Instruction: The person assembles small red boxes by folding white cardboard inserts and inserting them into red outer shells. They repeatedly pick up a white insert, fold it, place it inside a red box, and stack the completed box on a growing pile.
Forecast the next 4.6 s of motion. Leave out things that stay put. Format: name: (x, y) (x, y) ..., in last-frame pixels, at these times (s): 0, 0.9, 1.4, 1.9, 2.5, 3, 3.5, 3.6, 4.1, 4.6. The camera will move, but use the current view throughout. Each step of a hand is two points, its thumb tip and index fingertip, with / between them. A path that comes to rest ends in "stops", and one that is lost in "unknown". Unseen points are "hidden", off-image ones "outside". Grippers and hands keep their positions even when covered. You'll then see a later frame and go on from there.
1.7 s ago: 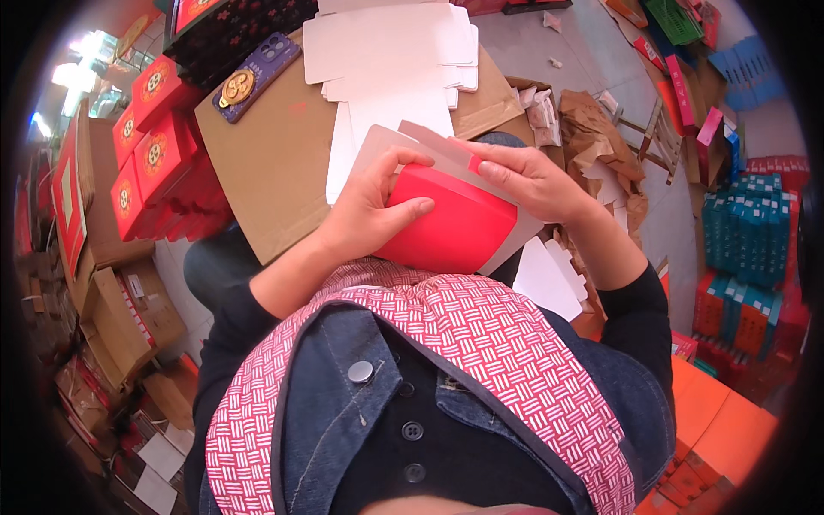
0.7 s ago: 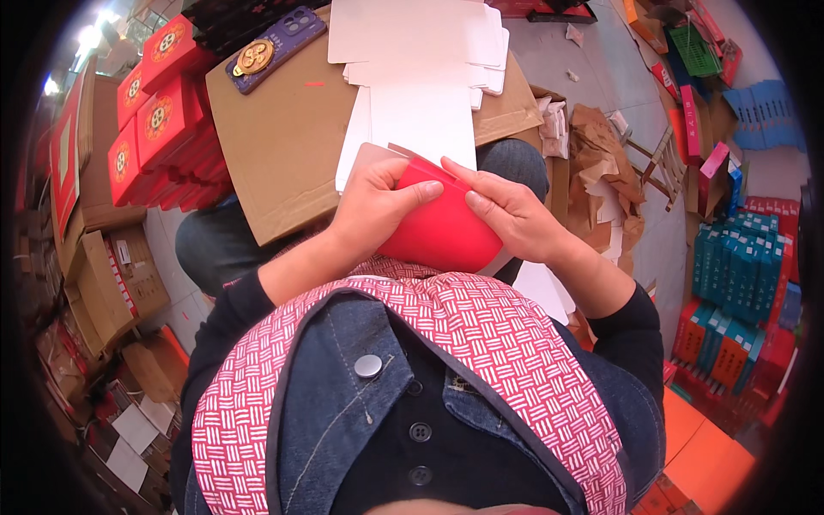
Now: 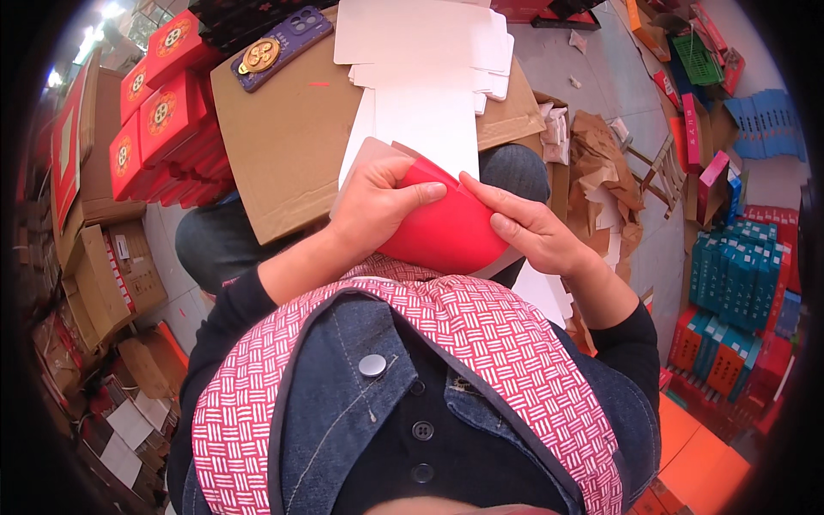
red cardboard gift box: (438, 221) (384, 122) (378, 174) (378, 188) (380, 185) (382, 182) (382, 191) (382, 191) (378, 190) (377, 201)
left hand: (439, 187)/(443, 187) (352, 97)/(304, 44) (313, 121)/(337, 106) (329, 130)/(348, 124) (332, 129)/(328, 110) (342, 127)/(342, 123) (386, 135)/(376, 126) (385, 134)/(375, 126) (380, 131)/(369, 126) (405, 134)/(400, 129)
right hand: (492, 220)/(465, 183) (461, 151)/(471, 90) (441, 119)/(425, 105) (434, 81)/(435, 106) (386, 124)/(361, 107) (401, 103)/(391, 108) (412, 115)/(404, 115) (411, 114)/(403, 116) (424, 125)/(420, 109) (425, 132)/(417, 119)

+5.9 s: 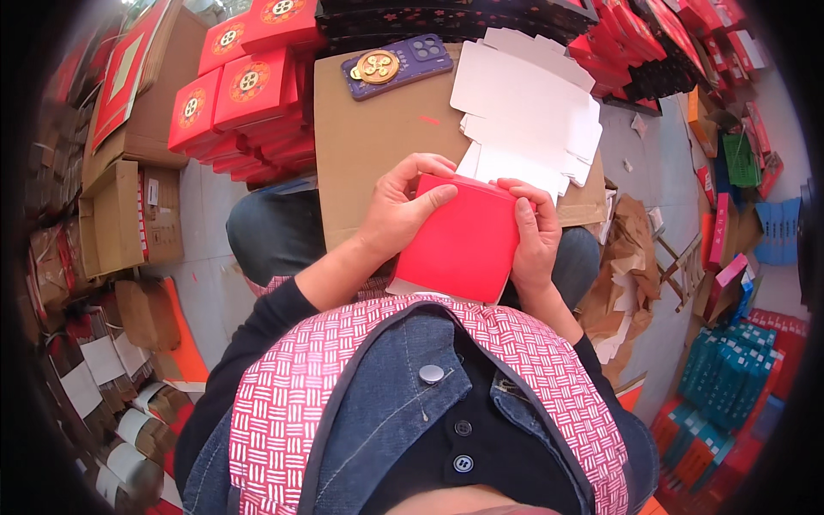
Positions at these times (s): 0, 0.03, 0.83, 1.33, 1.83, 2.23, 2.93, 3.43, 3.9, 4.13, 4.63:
red cardboard gift box: (461, 239) (461, 240) (458, 237) (453, 184) (394, 176) (403, 184) (418, 108) (419, 67) (509, 196) (522, 259) (531, 295)
small white wrapped packet: hidden hidden hidden (644, 216) (573, 183) (550, 188) (647, 179) hidden hidden hidden hidden
left hand: (451, 192)/(451, 170) (451, 191)/(451, 172) (443, 183)/(441, 181) (430, 121)/(433, 118) (377, 112)/(383, 114) (379, 120)/(380, 120) (358, 93)/(391, 81) (352, 111)/(374, 92) (391, 218)/(395, 146) (475, 230)/(483, 164) (531, 229)/(537, 243)
right hand: (520, 202)/(510, 188) (521, 201)/(511, 188) (506, 209)/(502, 183) (609, 200)/(619, 169) (582, 186)/(589, 184) (542, 189)/(556, 188) (656, 186)/(680, 146) (527, 146)/(586, 111) (550, 244)/(609, 193) (556, 286)/(608, 239) (585, 288)/(576, 274)

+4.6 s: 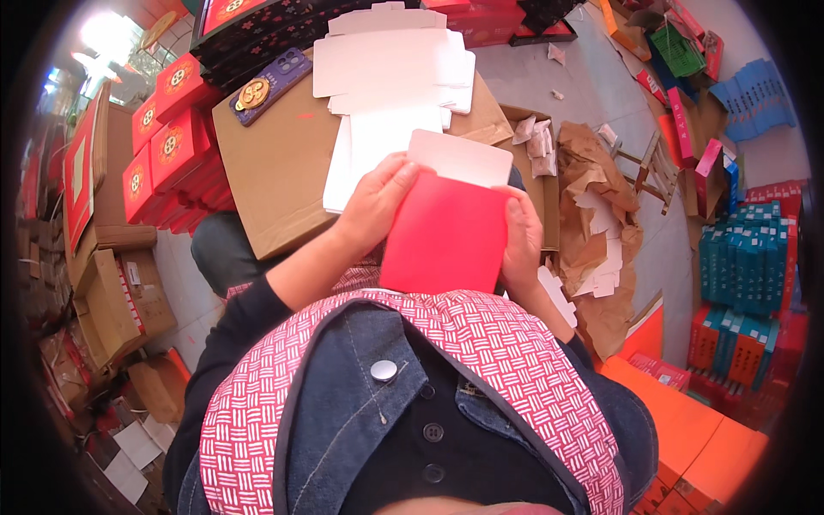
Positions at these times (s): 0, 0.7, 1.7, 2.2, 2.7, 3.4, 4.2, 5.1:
red cardboard gift box: (447, 232) (434, 238) (425, 235) (420, 237) (409, 234) (411, 239) (403, 243) (383, 238)
left hand: (411, 167)/(430, 179) (415, 205)/(413, 182) (405, 211)/(383, 172) (402, 207)/(385, 188) (391, 198)/(375, 189) (417, 205)/(402, 194) (444, 196)/(435, 183) (312, 187)/(351, 180)
right hand: (506, 205)/(492, 196) (442, 185)/(425, 171) (440, 187)/(415, 168) (432, 185)/(406, 170) (467, 164)/(452, 163) (457, 172)/(454, 170) (470, 177)/(458, 172) (461, 198)/(448, 187)

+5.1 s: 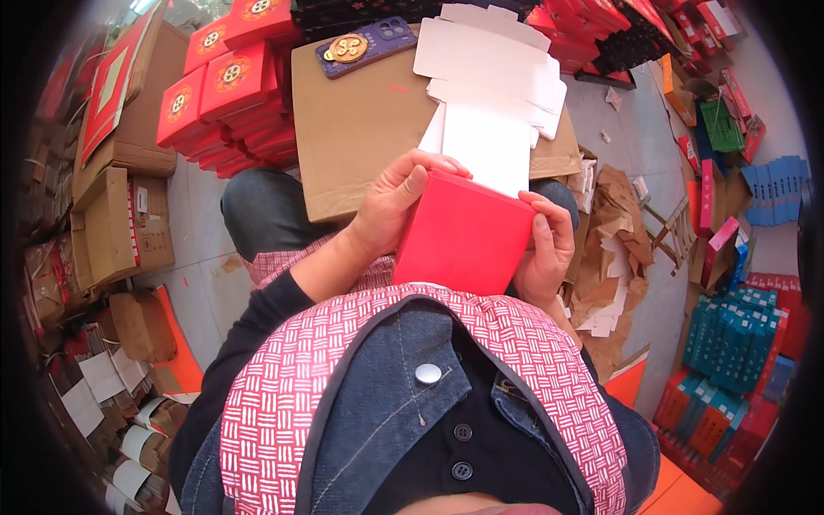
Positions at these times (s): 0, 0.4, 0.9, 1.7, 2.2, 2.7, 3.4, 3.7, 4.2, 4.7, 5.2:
red cardboard gift box: (466, 236) (463, 238) (462, 238) (352, 103) (199, 67) (210, 37) (213, 43) (215, 40) (197, 40) (277, 34) (346, 131)
left hand: (416, 164)/(453, 170) (418, 175)/(447, 183) (424, 183)/(446, 164) (251, 124)/(285, 94) (166, 84)/(187, 71) (181, 44)/(191, 42) (189, 43)/(188, 50) (197, 47)/(185, 52) (176, 35)/(178, 39) (203, 67)/(197, 38) (293, 135)/(262, 97)
right hand: (541, 218)/(533, 205) (541, 215)/(525, 206) (538, 215)/(518, 207) (375, 125)/(378, 93) (377, 84)/(387, 61) (434, 121)/(435, 102) (437, 113)/(434, 99) (429, 120)/(424, 106) (404, 124)/(400, 115) outside/(298, 14) (385, 136)/(398, 67)

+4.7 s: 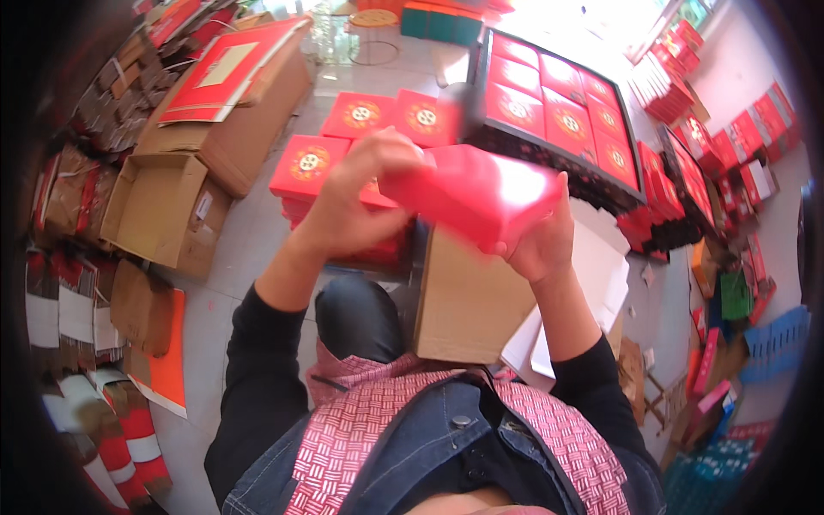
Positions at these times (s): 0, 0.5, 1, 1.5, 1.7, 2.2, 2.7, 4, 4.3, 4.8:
red cardboard gift box: (470, 193) (489, 305) (488, 316) (485, 303) (486, 262) (340, 96) (354, 109) stops
red and white cardboard box blank: (595, 251) (595, 251) (595, 251) (595, 251) (595, 251) (595, 251) (595, 251) (567, 296) (583, 291) (524, 374)
left hand: (406, 191)/(421, 163) (456, 298)/(434, 245) (482, 333)/(463, 292) (465, 332)/(438, 262) (462, 340)/(443, 280) (330, 132)/(325, 101) (321, 139)/(346, 107) (526, 366)/(537, 353) (568, 335)/(577, 331) (541, 361)/(539, 355)
right hand: (563, 176)/(486, 176) (515, 320)/(539, 264) (518, 323)/(528, 290) (527, 287)/(534, 266) (546, 259)/(538, 241) (569, 276)/(566, 249) (559, 346)/(575, 311) (566, 374)/(569, 370) (579, 391)/(585, 386) (581, 341)/(558, 342)

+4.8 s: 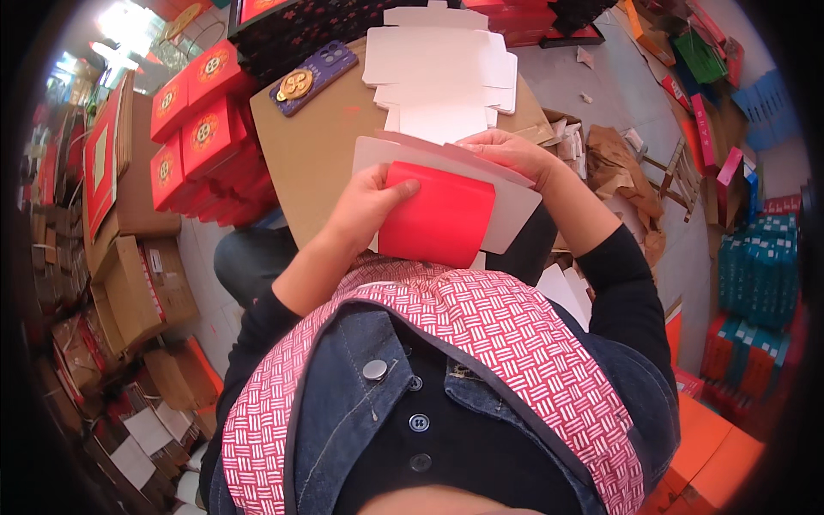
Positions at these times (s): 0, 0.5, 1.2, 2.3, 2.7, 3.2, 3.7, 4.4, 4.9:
red and white cardboard box blank: (440, 209) (430, 212) (424, 217) (416, 220) (416, 220) (409, 121) (383, 191) (390, 193) (392, 193)
left hand: (418, 183)/(422, 178) (415, 180)/(417, 165) (411, 195)/(410, 185) (395, 183)/(404, 181) (397, 185)/(406, 184) (317, 120)/(265, 92) (322, 152)/(337, 137) (334, 148)/(347, 142) (333, 147)/(329, 134)
right hand: (463, 137)/(441, 153) (445, 194)/(433, 164) (434, 178)/(412, 160) (451, 196)/(420, 177) (461, 205)/(428, 189) (442, 148)/(443, 87) (414, 128)/(401, 129) (369, 133)/(367, 130) (379, 135)/(355, 126)

